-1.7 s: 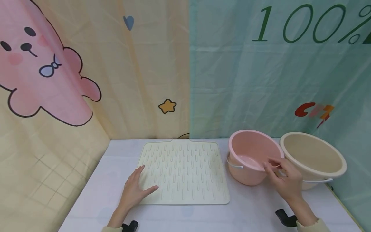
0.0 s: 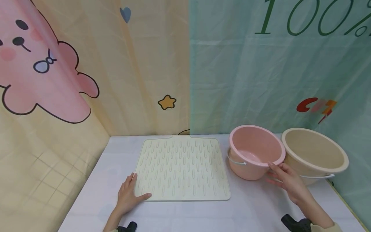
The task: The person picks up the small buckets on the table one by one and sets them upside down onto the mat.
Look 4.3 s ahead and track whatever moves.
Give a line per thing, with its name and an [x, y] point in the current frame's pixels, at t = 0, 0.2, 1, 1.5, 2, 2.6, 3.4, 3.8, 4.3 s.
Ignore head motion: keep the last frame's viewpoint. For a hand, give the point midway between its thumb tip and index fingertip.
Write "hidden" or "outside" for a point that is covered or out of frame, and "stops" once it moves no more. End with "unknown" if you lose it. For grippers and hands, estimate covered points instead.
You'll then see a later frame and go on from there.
small pink bucket: [255, 153] [255, 153] [254, 152] [251, 151] [252, 153] [251, 154] [248, 148] [240, 149] [225, 148]
right hand: [269, 165] [268, 166] [268, 163] [263, 161] [267, 159] [269, 158] [268, 151] [261, 151] [244, 151]

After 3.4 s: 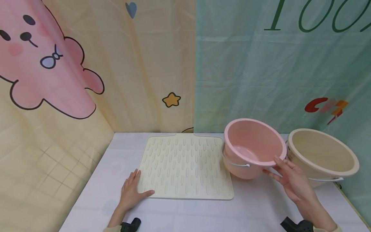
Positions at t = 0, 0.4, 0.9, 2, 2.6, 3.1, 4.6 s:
small pink bucket: [253, 148] [245, 149] [229, 147] [201, 147] [194, 145] [189, 144] [186, 144]
right hand: [274, 152] [267, 152] [250, 151] [220, 151] [212, 147] [208, 146] [204, 146]

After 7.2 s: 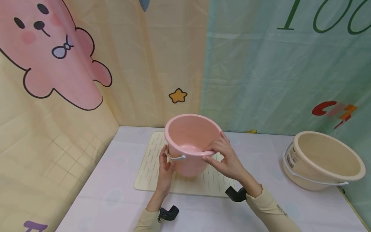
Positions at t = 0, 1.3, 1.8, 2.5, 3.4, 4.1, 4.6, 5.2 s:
small pink bucket: [192, 144] [198, 154] [198, 155] [194, 158] [196, 160] [193, 157] [190, 155] [186, 155]
left hand: [169, 153] [176, 159] [172, 157] [167, 149] [174, 170] [172, 162] [168, 156] [165, 157]
right hand: [201, 158] [211, 135] [215, 133] [203, 151] [212, 143] [211, 143] [207, 153] [202, 158]

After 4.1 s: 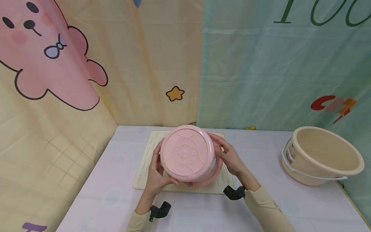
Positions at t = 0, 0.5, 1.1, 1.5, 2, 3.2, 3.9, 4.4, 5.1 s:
small pink bucket: [190, 156] [187, 154] [184, 154] [181, 154] [182, 151] [169, 151] [164, 146] stops
left hand: [169, 161] [164, 156] [161, 156] [161, 155] [162, 153] [153, 153] [147, 148] [149, 145] [149, 145]
right hand: [208, 141] [204, 152] [199, 156] [196, 157] [196, 155] [183, 159] [177, 155] stops

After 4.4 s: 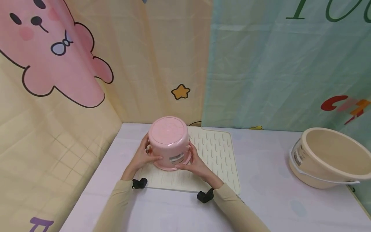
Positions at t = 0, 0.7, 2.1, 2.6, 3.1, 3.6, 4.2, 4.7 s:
right hand: [181, 153] [180, 154] [180, 156] [181, 156] [180, 157] [178, 159] [180, 160] [180, 165]

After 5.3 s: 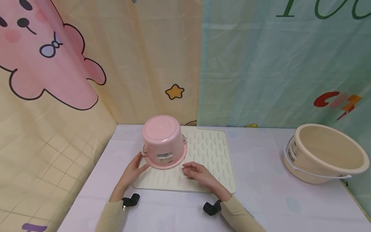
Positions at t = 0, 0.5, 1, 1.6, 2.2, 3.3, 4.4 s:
left hand: [142, 158] [146, 169] [146, 173] stops
right hand: [182, 169] [187, 170] [201, 167] [243, 155] [298, 140] [304, 155] [305, 163]

